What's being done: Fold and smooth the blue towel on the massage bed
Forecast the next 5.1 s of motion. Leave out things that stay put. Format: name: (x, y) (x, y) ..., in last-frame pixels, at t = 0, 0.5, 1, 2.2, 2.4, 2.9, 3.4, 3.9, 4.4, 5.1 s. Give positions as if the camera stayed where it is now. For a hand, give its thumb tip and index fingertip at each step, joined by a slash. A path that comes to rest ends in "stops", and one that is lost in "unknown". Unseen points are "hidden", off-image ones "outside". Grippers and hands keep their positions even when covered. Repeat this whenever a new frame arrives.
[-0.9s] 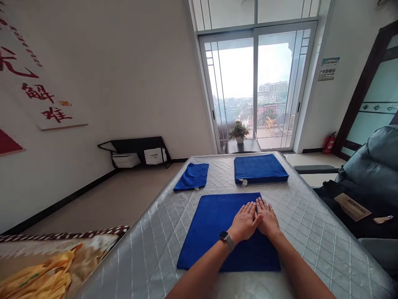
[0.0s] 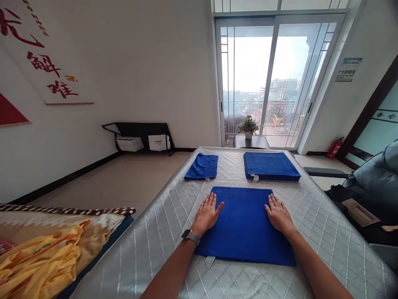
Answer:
left hand: (222, 205)/(216, 195) (222, 205)/(215, 196) (222, 206)/(215, 195) (228, 204)/(221, 194) (226, 204)/(219, 194) (224, 205)/(218, 194) (224, 205)/(218, 195) (224, 205)/(218, 196) (267, 202)/(263, 191) (244, 196)/(238, 189)
right hand: (266, 207)/(270, 197) (267, 209)/(271, 199) (268, 218)/(271, 206) (269, 218)/(271, 206) (269, 218)/(271, 206) (269, 212)/(272, 202) (266, 199)/(269, 191) stops

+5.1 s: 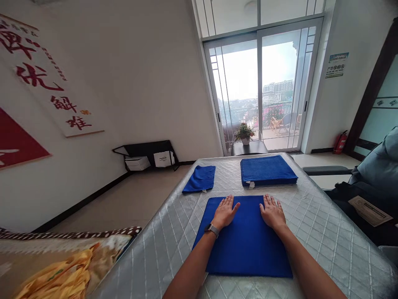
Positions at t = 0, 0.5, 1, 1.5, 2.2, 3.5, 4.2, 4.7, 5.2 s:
left hand: (238, 205)/(234, 197) (219, 205)/(215, 198) (220, 204)/(214, 197) (220, 204)/(215, 197) (219, 205)/(214, 196) (219, 218)/(214, 207) (218, 217)/(213, 207) (219, 218)/(213, 207) (224, 218)/(218, 204)
right hand: (261, 205)/(265, 196) (261, 205)/(265, 196) (261, 205)/(265, 195) (264, 205)/(267, 195) (260, 217)/(266, 206) (261, 218)/(266, 206) (261, 218)/(266, 205) (265, 233)/(268, 219) (263, 233)/(268, 219)

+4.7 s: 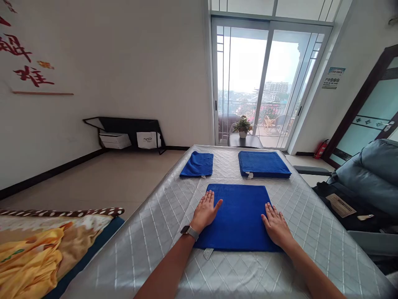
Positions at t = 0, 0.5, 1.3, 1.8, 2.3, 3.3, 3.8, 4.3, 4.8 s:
left hand: (221, 202)/(213, 192) (228, 202)/(221, 190) (233, 218)/(228, 203) (215, 216)/(209, 203) (215, 217)/(209, 203) (265, 251)/(262, 227) (207, 241)/(203, 222) stops

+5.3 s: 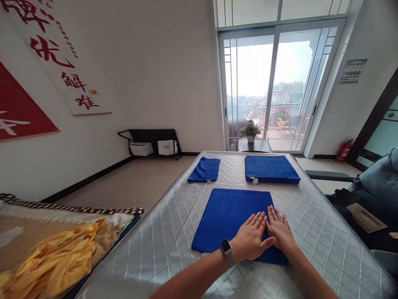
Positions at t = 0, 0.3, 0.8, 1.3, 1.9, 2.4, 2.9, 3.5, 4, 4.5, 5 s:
left hand: (273, 242)/(268, 219) (263, 230)/(258, 211) (224, 207)/(218, 197) (222, 207)/(216, 196) (222, 207)/(216, 197) (217, 204)/(213, 197) (271, 219)/(267, 205) (241, 205)/(237, 196) (223, 201)/(218, 193) stops
right hand: (267, 223)/(266, 211) (265, 221)/(269, 208) (265, 221)/(268, 209) (265, 221)/(269, 209) (262, 203)/(266, 195) (262, 204)/(266, 195) (265, 206)/(266, 196) (262, 204)/(266, 195) (263, 204)/(267, 195) (263, 203)/(267, 194) (263, 200)/(267, 192)

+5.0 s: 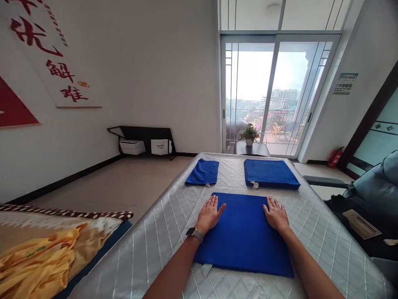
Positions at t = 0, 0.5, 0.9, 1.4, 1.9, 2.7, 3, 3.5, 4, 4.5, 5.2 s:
left hand: (225, 207)/(218, 197) (225, 207)/(218, 198) (245, 207)/(240, 197) (271, 206)/(267, 198) (239, 202)/(233, 194) (222, 200)/(216, 193) (222, 200)/(216, 193) (221, 200)/(215, 193) (224, 199)/(222, 195) (266, 214)/(266, 210) (243, 214)/(239, 203)

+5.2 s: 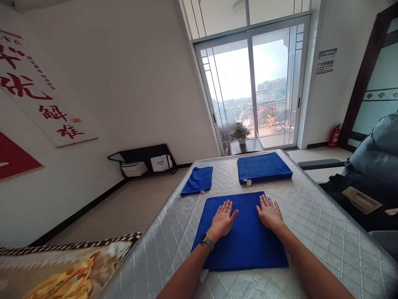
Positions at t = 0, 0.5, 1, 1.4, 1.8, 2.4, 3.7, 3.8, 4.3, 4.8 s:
left hand: (236, 213)/(233, 203) (219, 214)/(214, 205) (218, 211)/(212, 204) (218, 212)/(211, 204) (218, 213)/(212, 204) (258, 231)/(255, 212) (214, 226)/(210, 213) (214, 226)/(210, 213) (214, 225)/(209, 213) (224, 235)/(223, 215)

